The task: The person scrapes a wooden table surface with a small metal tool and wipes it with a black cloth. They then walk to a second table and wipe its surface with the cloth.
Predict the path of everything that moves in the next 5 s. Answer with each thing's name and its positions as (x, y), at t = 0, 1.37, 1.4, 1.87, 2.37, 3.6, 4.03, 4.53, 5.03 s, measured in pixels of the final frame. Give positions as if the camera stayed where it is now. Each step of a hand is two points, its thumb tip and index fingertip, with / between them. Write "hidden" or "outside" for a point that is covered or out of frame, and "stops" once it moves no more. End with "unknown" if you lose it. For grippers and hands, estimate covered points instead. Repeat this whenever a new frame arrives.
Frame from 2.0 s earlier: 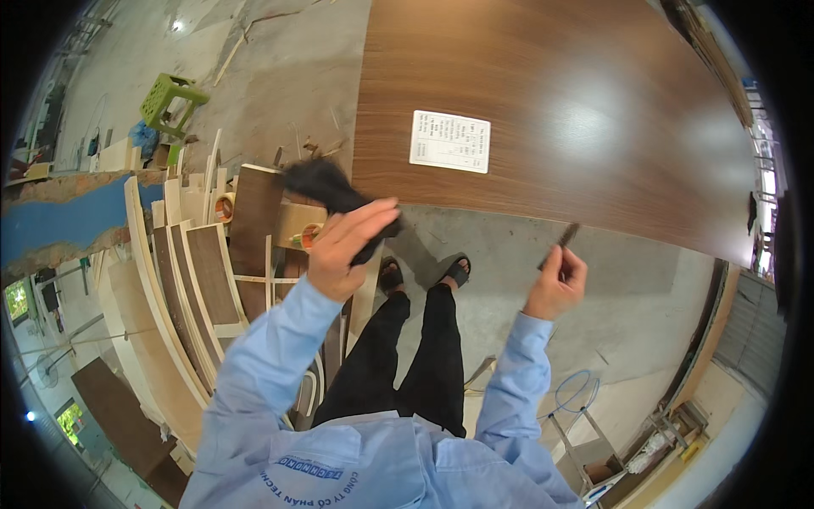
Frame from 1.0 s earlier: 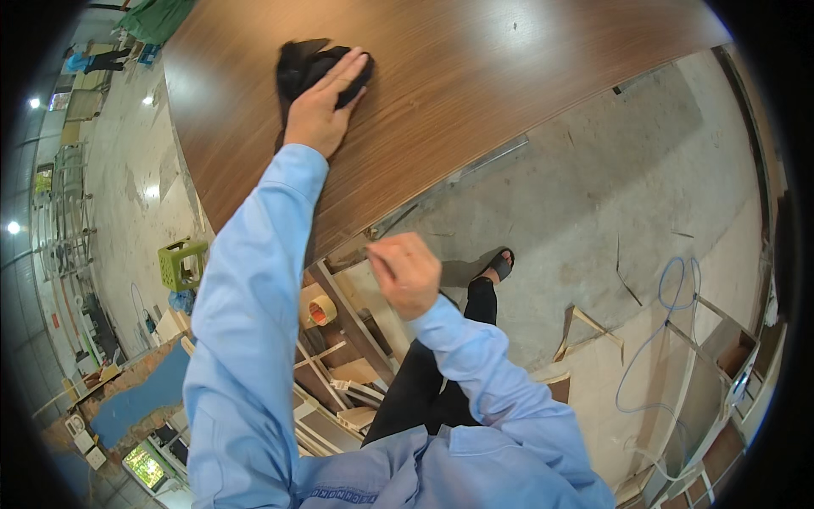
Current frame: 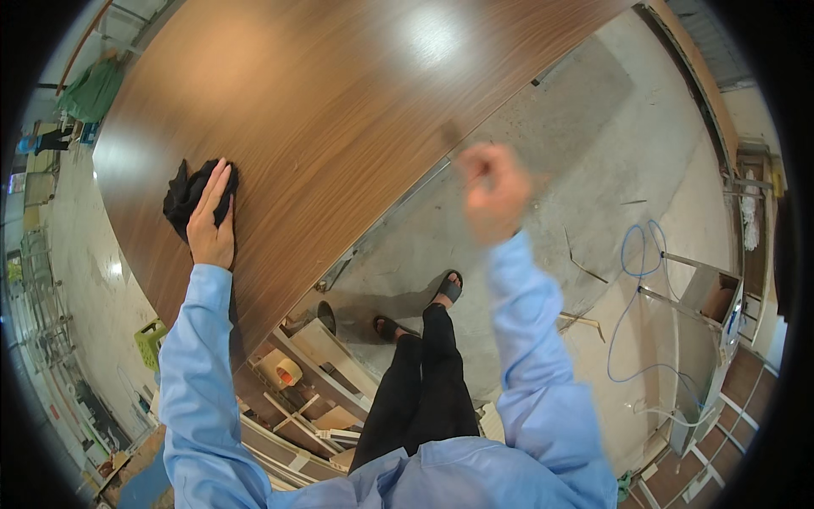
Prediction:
black cloth: (195, 196) (192, 200) (191, 199) (283, 276) (222, 150) (347, 7) outside stops
small metal scraper blade: (458, 145) hidden hidden (473, 260) (403, 221) (556, 56) (537, 73) (552, 55) (577, 45)
left hand: (230, 196)/(227, 164) (220, 207)/(221, 173) (219, 207)/(221, 174) (349, 303)/(336, 254) (284, 159)/(276, 119) (386, 22)/outside (385, 19)/outside stops
right hand: (465, 165)/(468, 158) (447, 197)/(443, 187) (423, 229)/(416, 220) (473, 267)/(477, 265) (417, 238)/(422, 232) (555, 63)/(559, 64) (544, 78)/(551, 75) (565, 61)/(571, 60) (587, 47)/(590, 47)

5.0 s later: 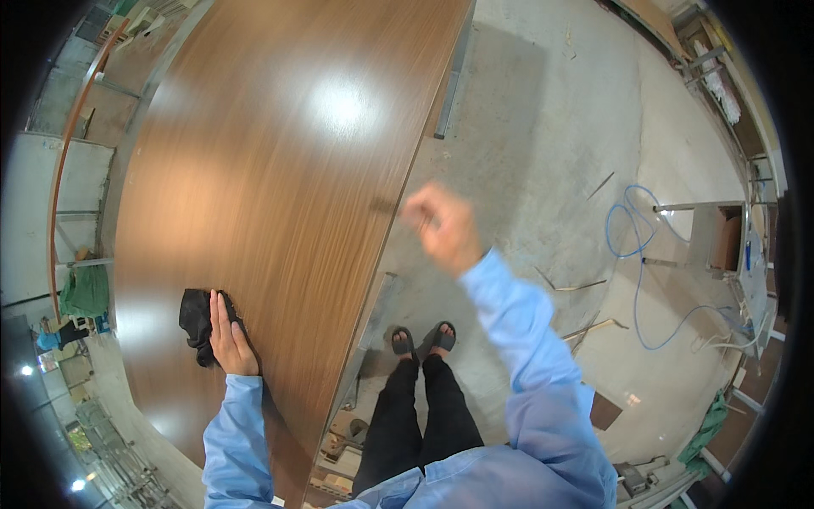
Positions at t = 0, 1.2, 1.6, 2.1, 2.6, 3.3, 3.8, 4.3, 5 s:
black cloth: (201, 321) (347, 138) (273, 192) (215, 272) (215, 273) (216, 270) (215, 271) (217, 274) (234, 431)
small metal scraper blade: (396, 210) (519, 51) (443, 83) (411, 147) (413, 148) (416, 150) (397, 213) (376, 278) (368, 290)
left hand: (232, 323)/(218, 294) (395, 195)/(393, 138) (330, 221)/(307, 180) (261, 264)/(237, 236) (260, 263)/(238, 234) (258, 266)/(237, 236) (259, 266)/(237, 236) (261, 260)/(239, 232) (268, 431)/(244, 412)
right hand: (411, 198)/(414, 194) (510, 61)/(514, 63) (452, 92)/(453, 88) (422, 145)/(416, 142) (413, 229)/(406, 224) (435, 165)/(428, 153) (423, 212)/(411, 202) (407, 279)/(388, 272) (384, 305)/(378, 301)

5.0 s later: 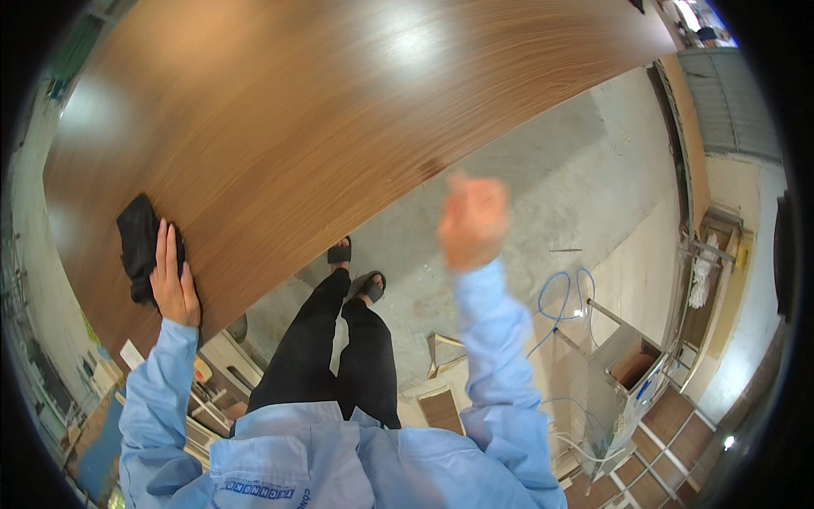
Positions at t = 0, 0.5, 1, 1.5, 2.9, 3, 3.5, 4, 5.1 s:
black cloth: (142, 246) (142, 252) (123, 285) (174, 290) (98, 319) stops
small metal scraper blade: (439, 171) (352, 228) (221, 362) (337, 365) (263, 314) (242, 326) (223, 397) (279, 360) (187, 370)
left hand: (181, 266)/(168, 228) (187, 257)/(173, 222) (174, 295)/(161, 264) (242, 302)/(246, 285) (131, 315)/(122, 294) (129, 315)/(119, 295) (149, 356)/(122, 338) (196, 359)/(179, 344) (159, 384)/(161, 366)
right hand: (441, 194)/(442, 186) (362, 243)/(360, 239) (239, 364)/(229, 361) (334, 373)/(339, 368) (263, 320)/(257, 322) (248, 331)/(241, 333) (225, 396)/(217, 394) (278, 368)/(282, 364) (189, 380)/(185, 380)

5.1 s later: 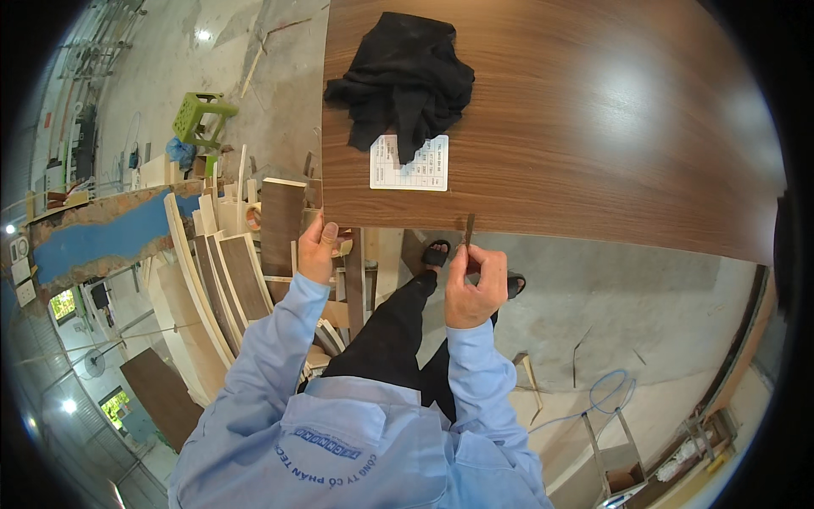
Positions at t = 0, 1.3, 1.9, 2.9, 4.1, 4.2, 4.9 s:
black cloth: (402, 81) (642, 117) (696, 205) (754, 199) (758, 188) stops
small metal scraper blade: (467, 239) (672, 227) (626, 295) (748, 261) (735, 266) (733, 267) (749, 267)
left hand: (330, 222)/(336, 204) (626, 146)/(635, 109) (666, 221)/(695, 204) (753, 204)/(758, 198) (756, 194)/(763, 186) stops
right hand: (444, 252)/(452, 248) (671, 239)/(676, 240) (623, 298)/(621, 299) (743, 261)/(744, 261) (729, 260)/(732, 261) (728, 267)/(733, 266) (747, 268)/(751, 270)

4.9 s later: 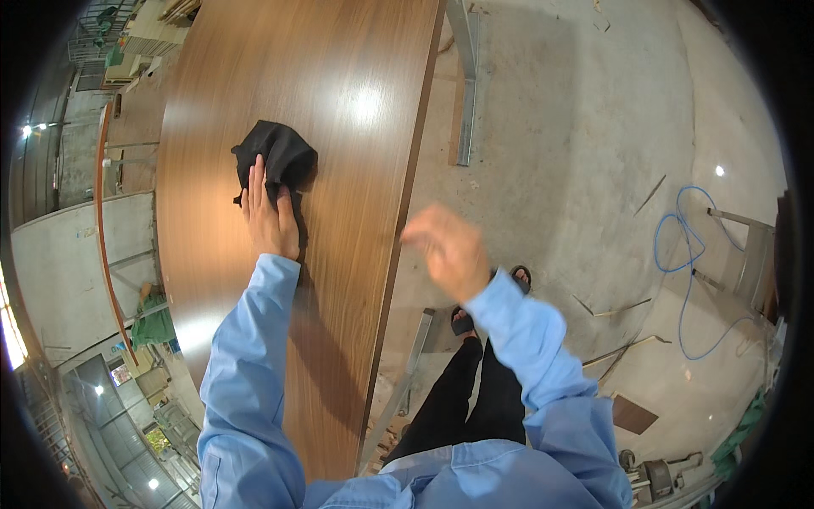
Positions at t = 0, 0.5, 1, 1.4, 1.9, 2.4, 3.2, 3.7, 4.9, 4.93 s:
black cloth: (276, 162) (277, 165) (275, 166) (276, 169) (277, 173) outside outside hidden outside outside
small metal scraper blade: (402, 238) (419, 149) (434, 66) (443, 14) outside (536, 66) (448, 4) hidden outside outside
right hand: (416, 220)/(412, 217) (440, 123)/(431, 117) (442, 112)/(442, 104) (450, 31)/(449, 26) outside (534, 80)/(536, 80) (456, 1)/outside (455, 8)/(447, 5) outside outside

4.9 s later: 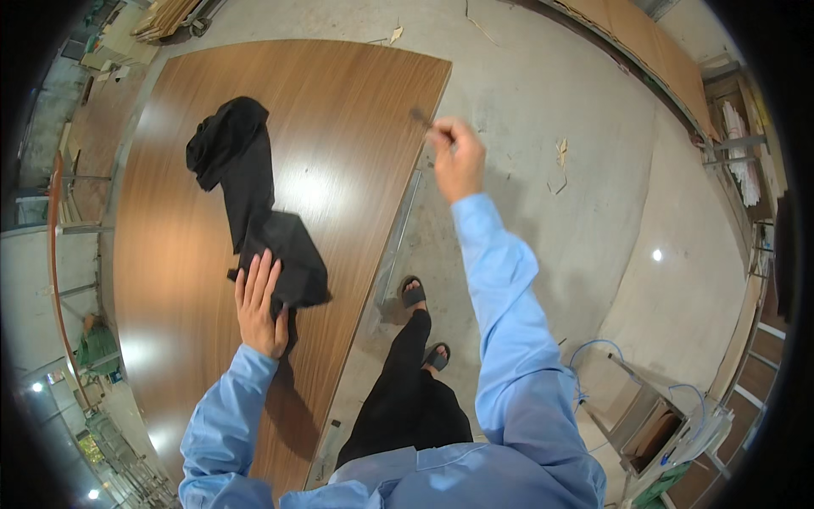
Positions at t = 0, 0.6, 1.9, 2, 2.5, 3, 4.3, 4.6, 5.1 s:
black cloth: (285, 261) (343, 250) (322, 59) (325, 59) (351, 45) (243, 58) (192, 89) (223, 91) (223, 64)
small metal scraper blade: (426, 123) (451, 52) (444, 72) (450, 64) (493, 75) (544, 62) outside (237, 27) (181, 96)
left hand: (284, 298)/(275, 258) (355, 301)/(337, 252) (304, 70)/(297, 51) (305, 82)/(302, 47) (347, 66)/(313, 52) (246, 68)/(213, 75) (183, 99)/(180, 100) (223, 107)/(221, 111) (228, 65)/(223, 74)
right hand: (432, 133)/(436, 132) (456, 68)/(461, 68) (450, 80)/(451, 82) (456, 72)/(457, 76) (497, 78)/(501, 79) (536, 60)/(540, 65) outside (238, 25)/(238, 29) (180, 87)/(175, 98)

